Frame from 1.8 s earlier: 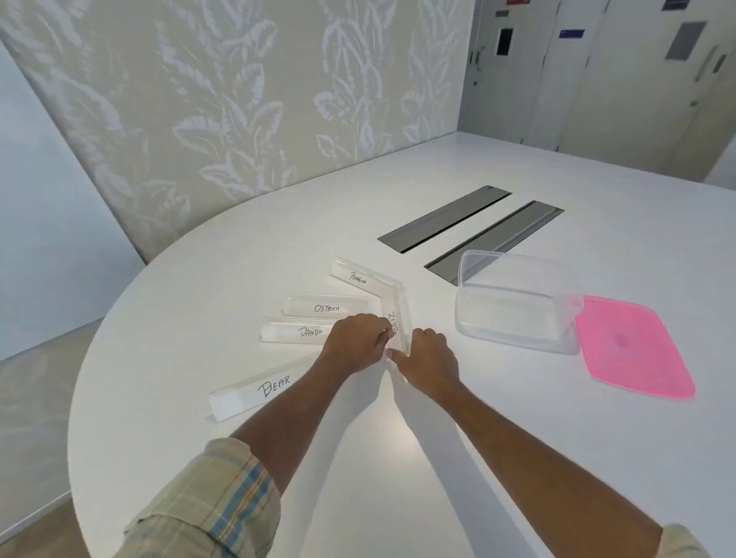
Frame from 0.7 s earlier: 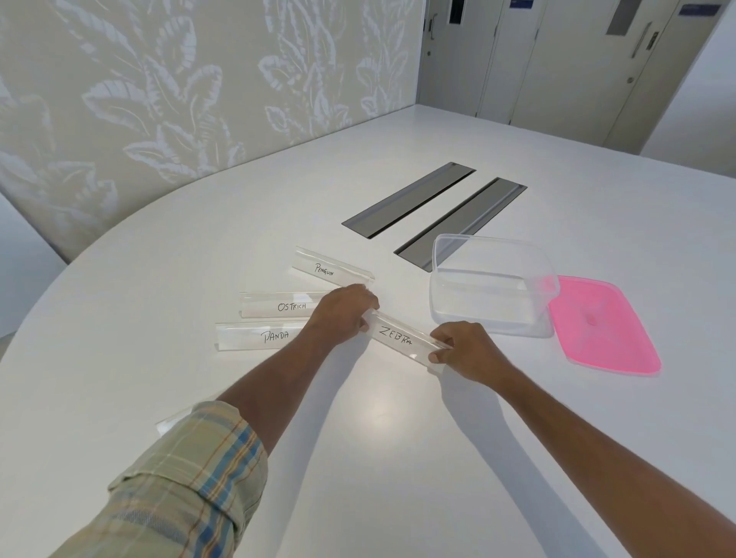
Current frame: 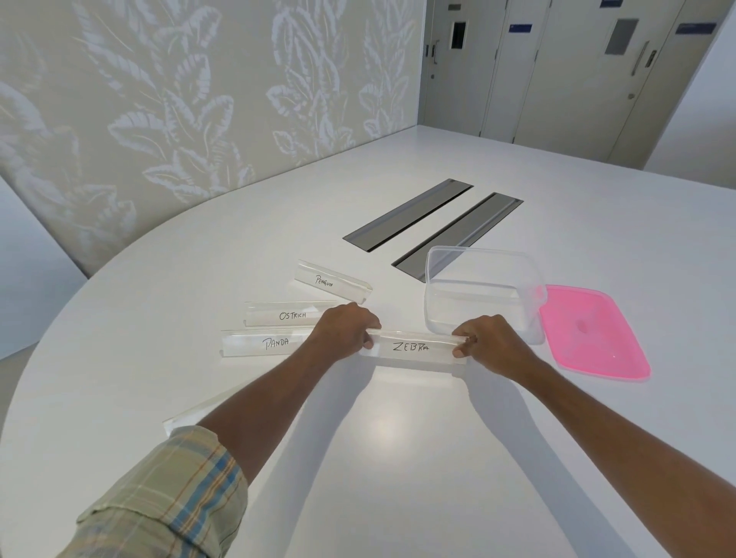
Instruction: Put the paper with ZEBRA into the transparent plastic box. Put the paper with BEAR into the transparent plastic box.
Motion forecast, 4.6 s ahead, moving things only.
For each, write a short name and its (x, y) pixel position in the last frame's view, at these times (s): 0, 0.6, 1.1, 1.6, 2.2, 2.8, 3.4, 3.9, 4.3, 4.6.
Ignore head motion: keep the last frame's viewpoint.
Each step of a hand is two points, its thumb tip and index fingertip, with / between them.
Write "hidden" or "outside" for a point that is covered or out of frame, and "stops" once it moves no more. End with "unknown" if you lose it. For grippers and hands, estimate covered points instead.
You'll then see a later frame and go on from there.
ZEBRA paper name card: (415, 347) (451, 282) (485, 264) (486, 276) (479, 286) stops
BEAR paper name card: (193, 416) (193, 416) (193, 416) (193, 416) (193, 416) (193, 416) (193, 416) (193, 416) (208, 419) (194, 428)
left hand: (354, 337)/(374, 334) (381, 273)/(409, 267) (431, 255)/(444, 247) (444, 268)/(448, 262) (439, 275)/(442, 269) (447, 255)/(447, 246) (306, 292)/(305, 279) (218, 399)/(208, 369) (197, 434)/(198, 396) (188, 434)/(196, 399)
right hand: (462, 355)/(462, 351) (500, 290)/(496, 271) (528, 271)/(525, 254) (519, 280)/(518, 266) (515, 291)/(514, 280) (503, 260)/(504, 252) (372, 290)/(366, 280) (283, 363)/(272, 344) (277, 387)/(262, 361) (281, 386)/(264, 367)

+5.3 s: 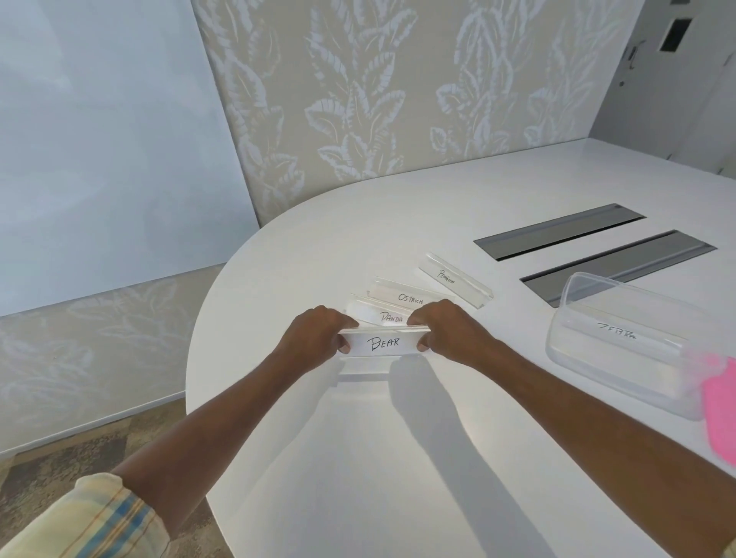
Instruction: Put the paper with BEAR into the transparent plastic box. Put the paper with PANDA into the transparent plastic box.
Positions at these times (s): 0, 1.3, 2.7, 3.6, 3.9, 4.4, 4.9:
BEAR paper name card: (384, 342) (635, 300) (620, 355) stops
left hand: (324, 335)/(352, 326) (581, 272)/(595, 275) (576, 329)/(585, 326) (530, 282)/(543, 281) (453, 280)/(464, 275) (375, 292)/(385, 279) (363, 308)/(379, 296)
right hand: (430, 343)/(417, 322) (691, 329)/(671, 293) (686, 354)/(655, 351) (583, 302)/(585, 294) (515, 291)/(517, 284) (440, 296)/(440, 286) (416, 328)/(417, 308)

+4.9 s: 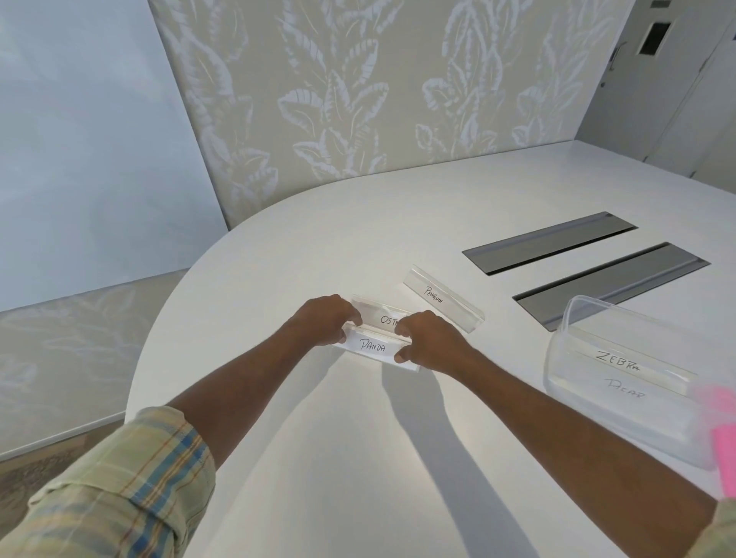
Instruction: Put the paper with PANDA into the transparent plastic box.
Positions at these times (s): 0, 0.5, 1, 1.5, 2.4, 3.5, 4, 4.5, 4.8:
PANDA paper name card: (375, 345) (376, 346) (402, 335) (487, 316) (659, 337) (632, 383) stops
left hand: (340, 335)/(358, 319) (337, 332)/(357, 321) (353, 319)/(380, 312) (422, 293)/(453, 290) (590, 306)/(613, 307) (587, 360)/(601, 354) (613, 353)/(614, 343) (559, 314)/(560, 307) (472, 306)/(475, 296)
right hand: (400, 360)/(401, 335) (408, 359)/(405, 339) (437, 350)/(433, 329) (526, 332)/(517, 310) (696, 368)/(692, 344) (699, 396)/(670, 386) (671, 393)/(661, 369) (626, 318)/(628, 312) (555, 313)/(571, 319)

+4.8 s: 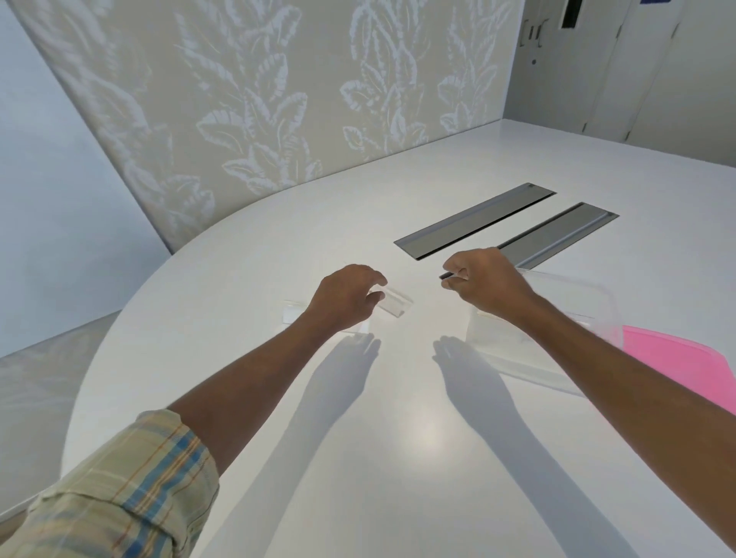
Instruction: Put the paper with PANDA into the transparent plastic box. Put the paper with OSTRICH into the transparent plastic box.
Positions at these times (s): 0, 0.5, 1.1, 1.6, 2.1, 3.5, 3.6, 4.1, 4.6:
OSTRICH paper name card: (301, 313) (301, 313) (325, 317) (331, 314) (372, 293) (545, 296) (545, 299) (537, 315) (536, 316)
left hand: (379, 292)/(383, 282) (313, 312)/(318, 289) (292, 317)/(309, 300) (288, 312)/(310, 305) (326, 285)/(351, 278) (499, 283)/(518, 276) (501, 287)/(516, 278) (496, 296)/(512, 292) (505, 294)/(517, 288)
right hand: (450, 285)/(462, 287) (372, 308)/(375, 291) (359, 324)/(364, 316) (369, 315)/(362, 307) (416, 293)/(405, 279) (589, 306)/(574, 289) (590, 307)/(573, 292) (584, 319)/(567, 311) (572, 320)/(558, 303)

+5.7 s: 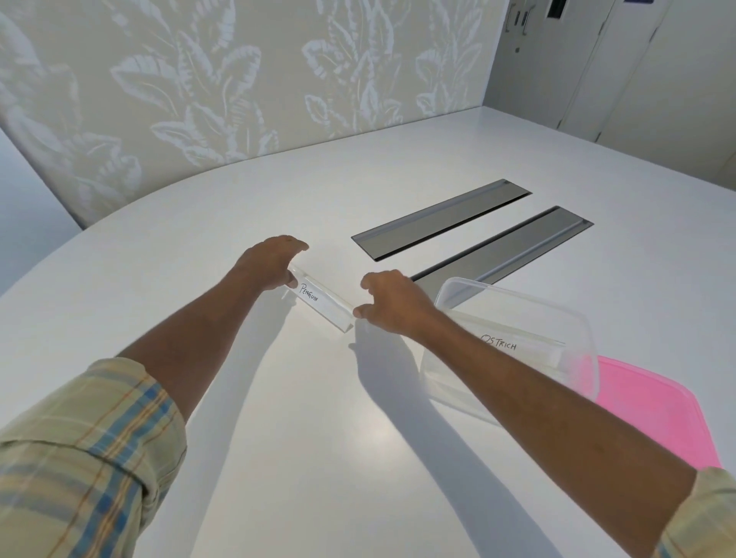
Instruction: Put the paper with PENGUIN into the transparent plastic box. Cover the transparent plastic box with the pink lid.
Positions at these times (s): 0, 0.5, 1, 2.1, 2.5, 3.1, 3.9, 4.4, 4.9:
PENGUIN paper name card: (320, 299) (321, 299) (314, 300) (467, 282) (523, 322) (506, 360) (499, 364) (501, 370) (502, 376)
left hand: (287, 285)/(302, 247) (280, 284)/(302, 269) (270, 280)/(291, 274) (393, 259)/(405, 255) (448, 300)/(457, 300) (451, 337)/(459, 323) (453, 346)/(460, 328) (591, 366)/(606, 322) outside/(724, 513)
right hand: (356, 313)/(370, 296) (352, 325)/(364, 317) (342, 319)/(358, 312) (525, 311)/(521, 296) (589, 354)/(577, 328) (567, 384)/(547, 349) (574, 374)/(541, 354) (637, 398)/(640, 380) outside

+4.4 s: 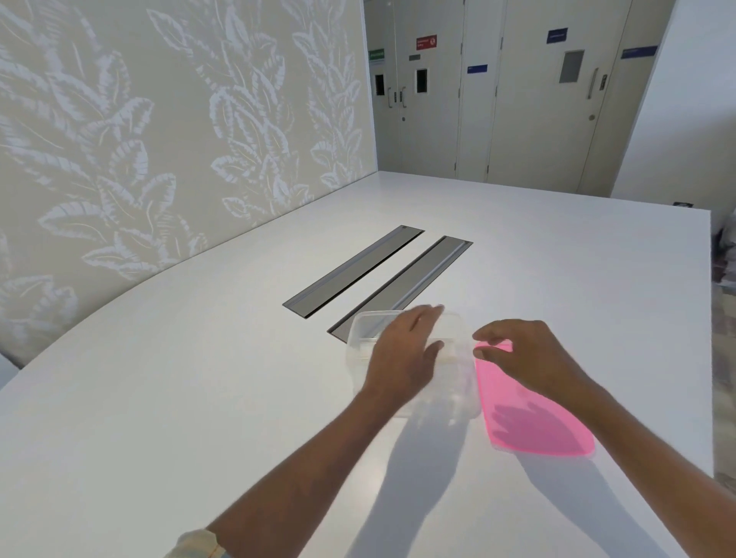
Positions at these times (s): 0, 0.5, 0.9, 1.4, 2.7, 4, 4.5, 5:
pink plastic lid: (530, 403) (530, 403) (527, 391) (577, 372) (425, 309) (406, 341) stops
left hand: (443, 345)/(443, 312) (567, 453)/(564, 420) (559, 452)/(564, 454) (566, 401)/(574, 398) (356, 307)/(360, 299) (344, 343)/(346, 334) (380, 321)/(371, 309) (371, 305)/(363, 312)
right hand: (484, 358)/(482, 345) (583, 439)/(584, 423) (596, 473)/(599, 446) (614, 419)/(628, 394) (491, 307)/(491, 296) (457, 335)/(465, 333) (427, 321)/(437, 307) (429, 311)/(442, 314)

